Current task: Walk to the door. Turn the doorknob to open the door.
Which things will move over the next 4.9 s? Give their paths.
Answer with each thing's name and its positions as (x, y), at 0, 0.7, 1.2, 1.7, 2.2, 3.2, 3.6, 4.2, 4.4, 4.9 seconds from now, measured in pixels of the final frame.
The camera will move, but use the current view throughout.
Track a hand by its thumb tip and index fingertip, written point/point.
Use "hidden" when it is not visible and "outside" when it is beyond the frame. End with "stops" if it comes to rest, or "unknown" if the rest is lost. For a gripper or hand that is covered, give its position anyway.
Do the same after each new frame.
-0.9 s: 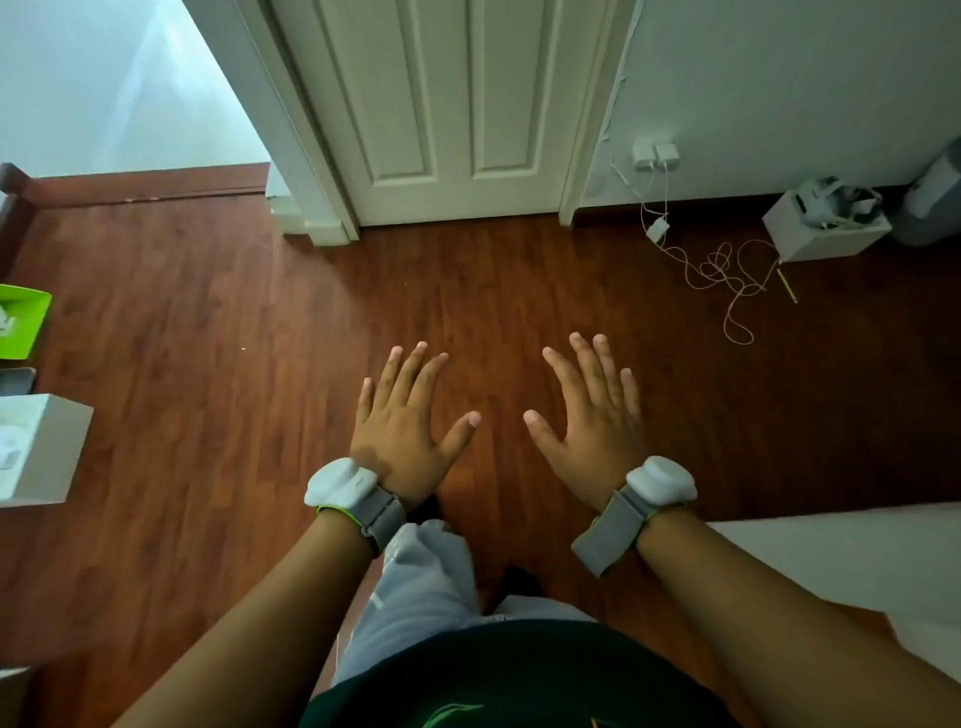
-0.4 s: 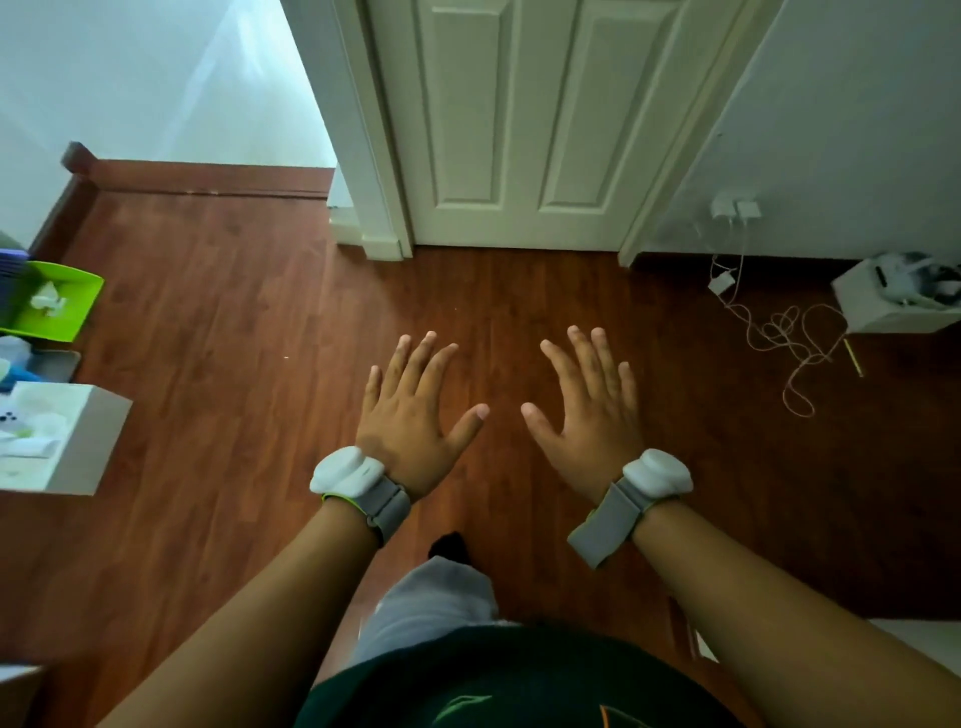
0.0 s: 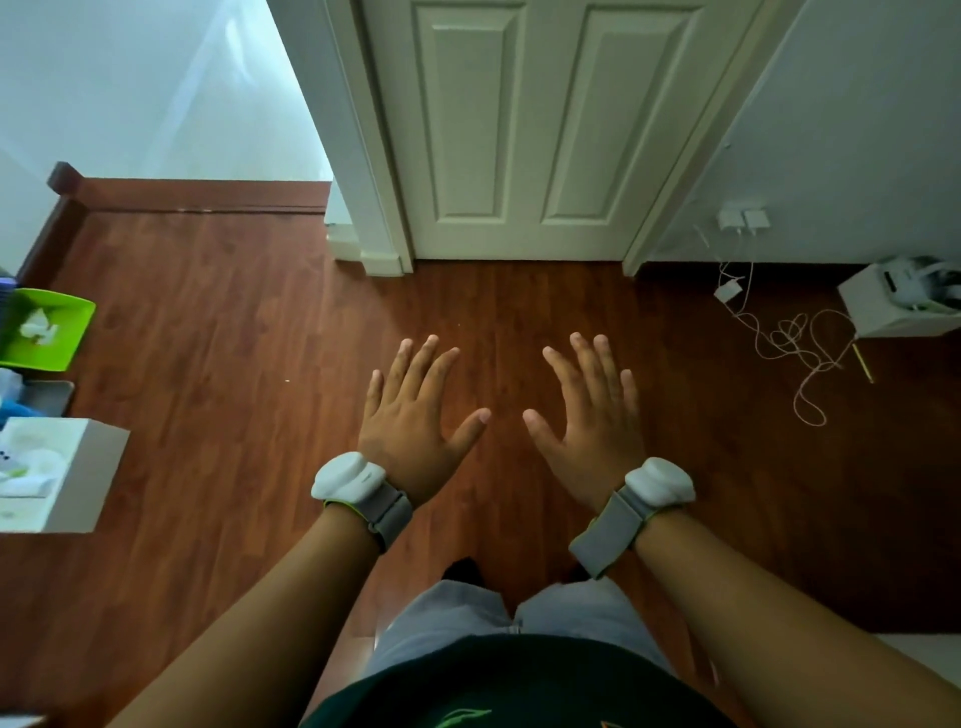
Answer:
left hand: (486, 405)/(452, 344) (691, 264)/(651, 213) (674, 200)/(641, 155) (559, 95)/(533, 61) (561, 58)/(539, 29) outside outside outside stops
right hand: (530, 406)/(552, 346) (721, 272)/(740, 223) (704, 214)/(723, 168) (588, 120)/(608, 77) (591, 78)/(612, 41) outside outside outside outside outside

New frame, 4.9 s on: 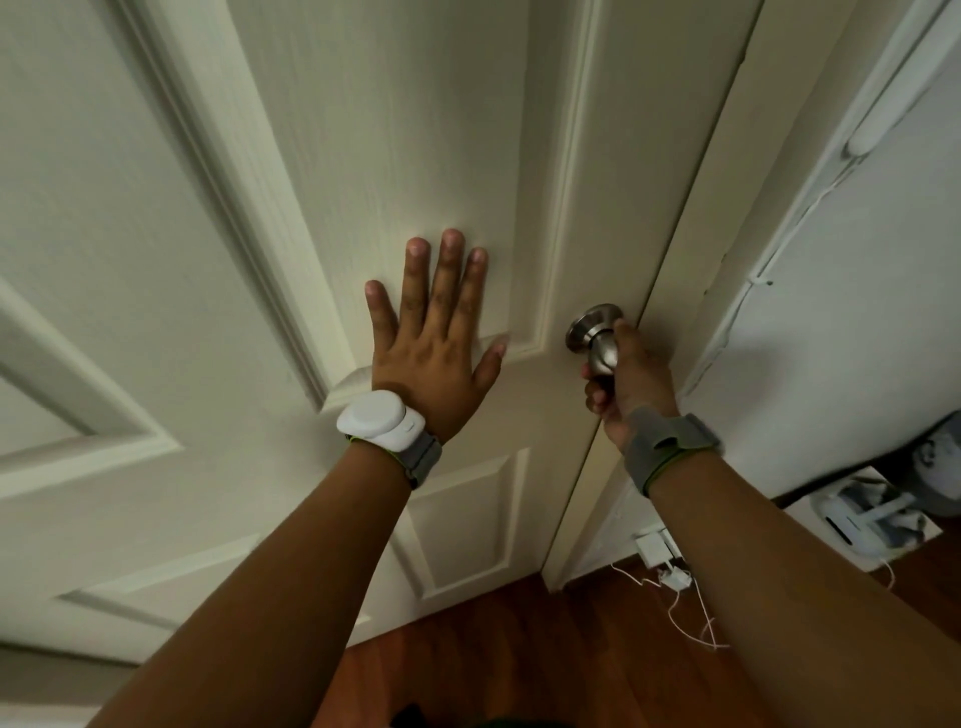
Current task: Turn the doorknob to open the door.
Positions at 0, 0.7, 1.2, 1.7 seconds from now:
white panelled door: (345, 323) (348, 319) (343, 300) (342, 275)
round metal doorknob: (604, 342) (599, 335) (579, 310) (552, 276)
left hand: (498, 330)/(467, 241) (495, 322)/(465, 237) (475, 307)/(451, 220) (457, 288)/(435, 202)
right hand: (618, 323)/(595, 345) (620, 318)/(586, 340) (600, 292)/(573, 319) (561, 254)/(554, 274)

